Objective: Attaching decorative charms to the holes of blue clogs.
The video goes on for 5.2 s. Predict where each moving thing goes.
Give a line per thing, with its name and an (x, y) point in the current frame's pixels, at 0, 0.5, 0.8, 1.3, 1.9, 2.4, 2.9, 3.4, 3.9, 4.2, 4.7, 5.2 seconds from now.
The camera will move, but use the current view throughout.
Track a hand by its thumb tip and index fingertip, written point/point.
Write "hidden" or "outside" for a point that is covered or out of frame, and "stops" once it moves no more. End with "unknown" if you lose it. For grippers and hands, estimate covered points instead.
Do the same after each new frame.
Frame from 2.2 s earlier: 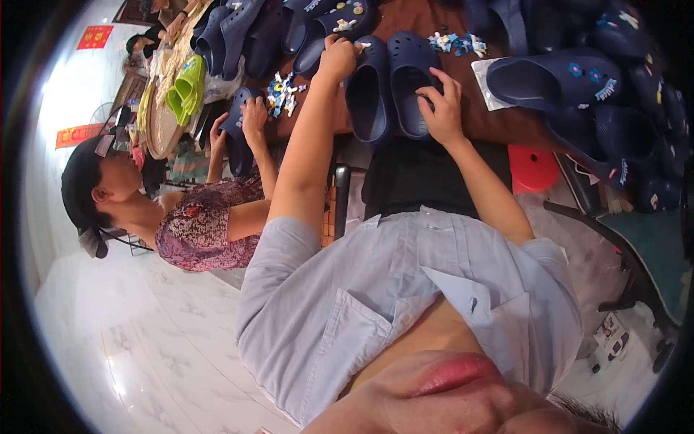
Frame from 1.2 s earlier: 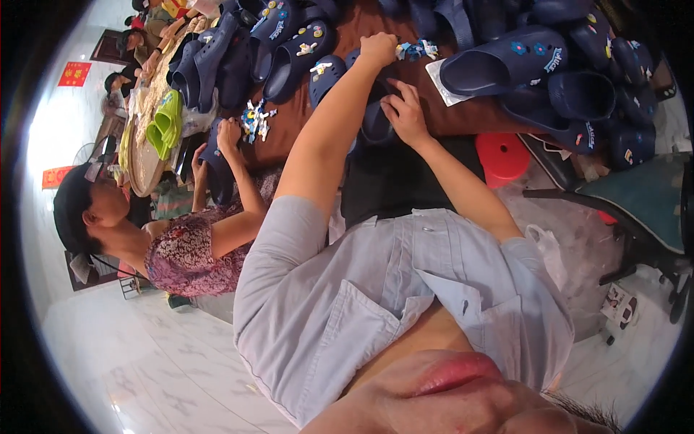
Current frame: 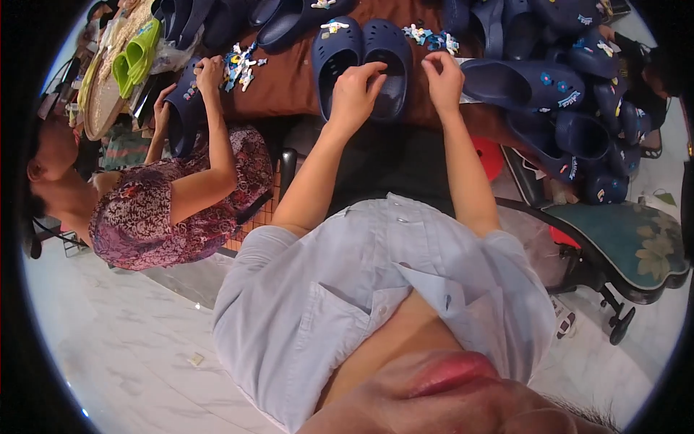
white cartoon dog charm: hidden hidden (412, 29) (410, 17) (385, 25) stops
left hand: (387, 79)/(386, 69) (379, 96)/(379, 78) (375, 98)/(380, 79) (379, 83)/(380, 66) (381, 78)/(381, 64) (382, 78)/(379, 64) (382, 79)/(379, 67) (381, 79)/(378, 67) (376, 79)/(376, 67) stops
right hand: (426, 63)/(430, 60) (418, 36)/(414, 26) (421, 31)/(420, 25) (412, 19)/(417, 15) (395, 31)/(394, 24) (403, 30)/(391, 24) (388, 42)/(392, 27) (407, 42)/(402, 33) (418, 81)/(417, 71) (420, 80)/(417, 70) (411, 32)/(404, 26) (443, 29)/(435, 19)

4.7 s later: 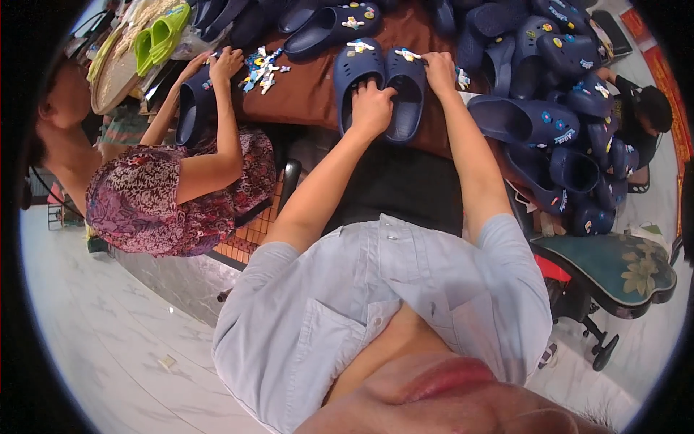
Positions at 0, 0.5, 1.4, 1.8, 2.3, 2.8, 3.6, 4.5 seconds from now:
blue lettering charm: hidden hidden (438, 60) (421, 69) (419, 68) (417, 69) (422, 75) (422, 75)
right hand: (427, 64)/(421, 57) (456, 65)/(450, 54) (443, 70)/(448, 66) (427, 81)/(427, 71) (428, 87)/(424, 73) (425, 83)/(420, 72) (442, 83)/(441, 78) (435, 88)/(432, 80)

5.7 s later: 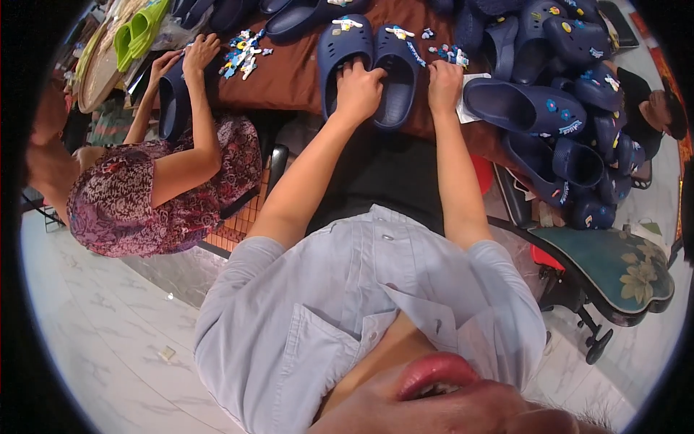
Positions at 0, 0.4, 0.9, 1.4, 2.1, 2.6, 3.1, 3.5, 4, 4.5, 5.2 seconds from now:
small blue and pink charm: hidden (433, 51) (388, 31) (384, 35) (381, 43) stops
right hand: (431, 68)/(433, 64) (433, 54)/(436, 51) (389, 36)/(391, 31) (398, 40)/(388, 36) (399, 43)/(386, 42) (403, 46)/(390, 44) (399, 48)/(388, 46) (406, 49)/(392, 45) (580, 216)/(581, 208) (521, 432)/outside (541, 410)/(521, 428)

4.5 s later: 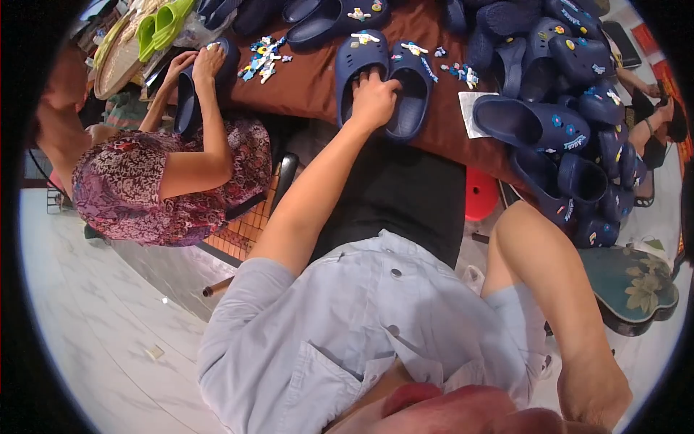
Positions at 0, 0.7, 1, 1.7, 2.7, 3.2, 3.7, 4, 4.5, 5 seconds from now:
blue flower charm: hidden hidden hidden hidden (446, 71) (427, 86) (429, 83) stops
right hand: outside (554, 417)/outside (593, 293)/(580, 278) (457, 72)/(458, 65) (448, 71)/(453, 69) (433, 86)/(433, 83) (433, 86)/(434, 82) (434, 93)/(431, 79) stops

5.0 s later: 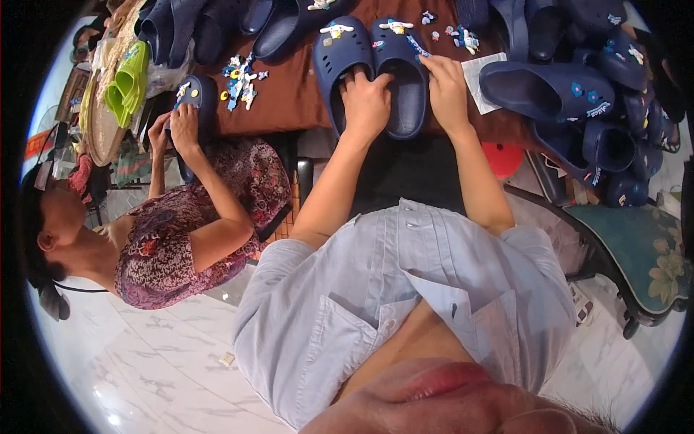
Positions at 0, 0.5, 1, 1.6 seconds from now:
small white and blue charm: hidden (463, 36) (452, 31) (386, 79)
right hand: (434, 75)/(423, 60) (454, 51)/(453, 40) (459, 42)/(457, 30) (389, 83)/(393, 72)

